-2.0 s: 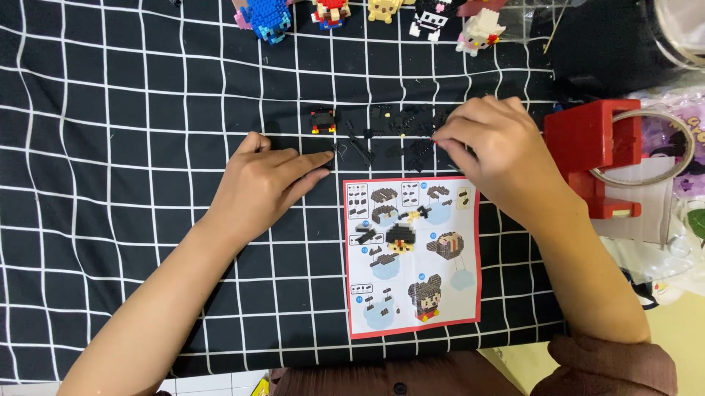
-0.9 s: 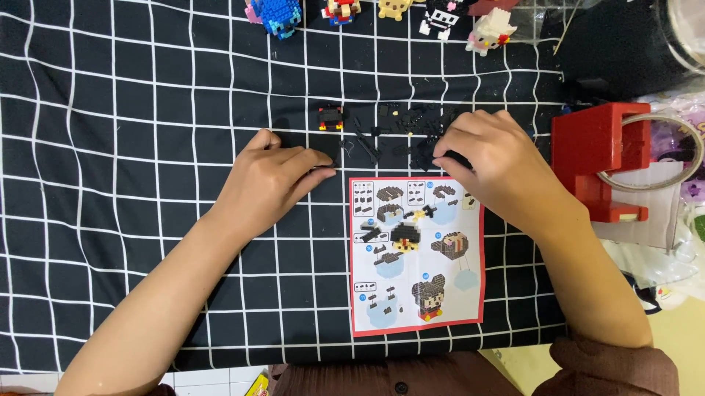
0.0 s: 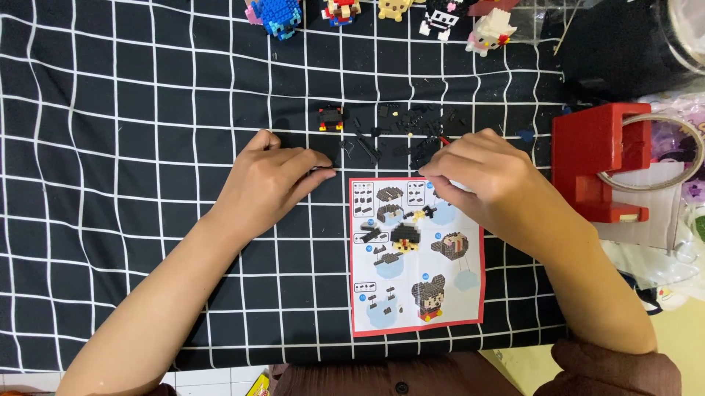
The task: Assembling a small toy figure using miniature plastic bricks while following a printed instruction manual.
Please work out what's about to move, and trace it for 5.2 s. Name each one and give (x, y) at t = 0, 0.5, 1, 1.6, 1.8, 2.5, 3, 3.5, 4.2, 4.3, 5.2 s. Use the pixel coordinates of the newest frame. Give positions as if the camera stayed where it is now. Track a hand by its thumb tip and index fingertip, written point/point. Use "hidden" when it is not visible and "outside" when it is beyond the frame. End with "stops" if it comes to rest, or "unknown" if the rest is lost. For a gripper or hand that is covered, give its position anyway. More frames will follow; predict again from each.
tiny black brick: hidden hidden hidden hidden hidden hidden (447, 103) (452, 129) (443, 128) hidden hidden
left hand: (333, 174)/(325, 165) (337, 176)/(330, 165) (337, 181)/(334, 161) (335, 171)/(336, 171) (334, 172)/(335, 172) (332, 171)/(335, 171) (333, 171)/(334, 171) (334, 171)/(331, 173) (333, 174)/(334, 172) (332, 174)/(333, 173) (336, 168)/(340, 171)
right hand: (435, 183)/(432, 184) (432, 186)/(433, 188) (458, 180)/(459, 179) (442, 129)/(438, 126) (452, 117)/(447, 113) (422, 125)/(412, 122) (453, 108)/(447, 101) (460, 129)/(451, 120) (445, 134)/(444, 121) (450, 124)/(441, 117) (397, 144)/(387, 133)

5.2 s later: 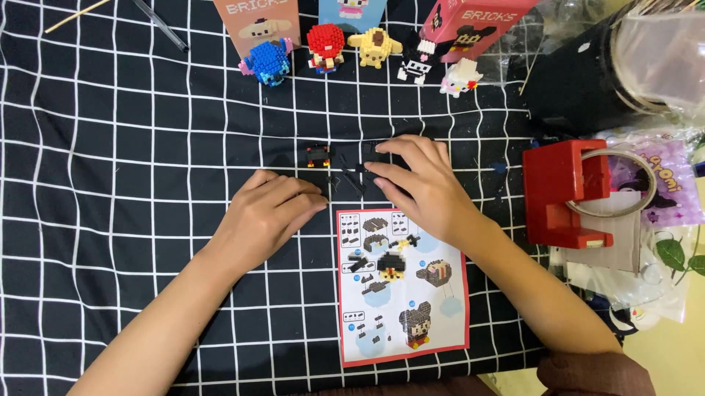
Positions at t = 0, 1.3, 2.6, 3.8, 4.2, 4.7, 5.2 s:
small black brick piece: hidden (367, 158) (367, 250) (355, 255) stops
left hand: (323, 203)/(326, 205) (320, 201)/(316, 211) (342, 262)/(325, 242) (351, 318)/(351, 276) (352, 321)/(352, 280) (325, 220)/(327, 201) (318, 210)/(321, 197)
right hand: (380, 178)/(370, 169) (373, 161)/(370, 161) (375, 249)/(364, 251) (436, 161)/(425, 157) (419, 174)/(406, 169) (379, 223)/(359, 201) (468, 158)/(453, 145)

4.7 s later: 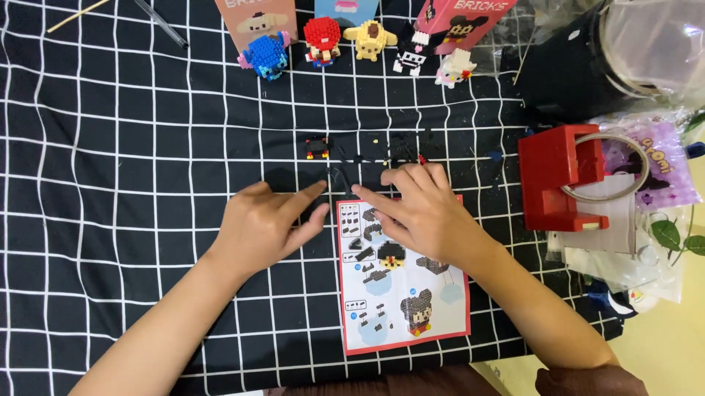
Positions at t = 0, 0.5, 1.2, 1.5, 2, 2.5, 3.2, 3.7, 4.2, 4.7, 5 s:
left hand: (324, 208)/(325, 190) (317, 200)/(320, 187) (313, 192)/(317, 184) (321, 195)/(321, 193) (346, 269)/(332, 244) (345, 271)/(328, 245) (351, 256)/(344, 243) (351, 256)/(345, 251) (346, 253)/(342, 254) (346, 252)/(339, 251) (349, 253)/(341, 247)
right hand: (378, 211)/(357, 190) (463, 146)/(448, 133) (432, 150)/(430, 145) (427, 161)/(415, 153) (375, 267)/(376, 268) (368, 262)/(363, 261) (366, 250)/(359, 250) (359, 254)/(356, 252) (364, 256)/(356, 254) (359, 249)/(352, 247) (360, 249)/(356, 245)

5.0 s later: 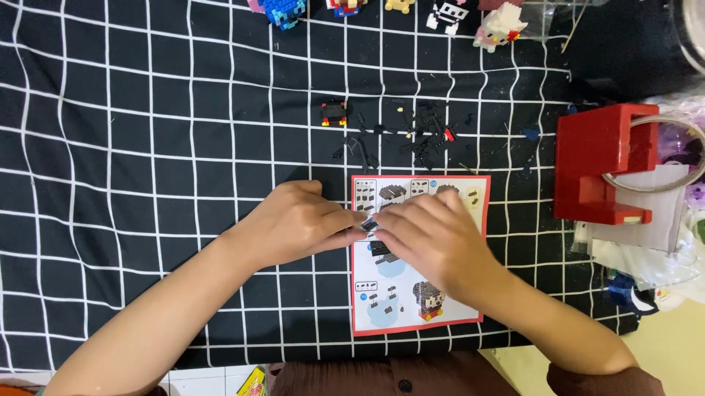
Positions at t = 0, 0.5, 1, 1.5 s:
left hand: (366, 234)/(358, 226) (368, 238)/(368, 225) (373, 239)/(374, 228) (369, 237)/(367, 228)
right hand: (379, 231)/(375, 226) (429, 149)/(421, 149) (452, 154)/(451, 151) (450, 166)/(448, 161)

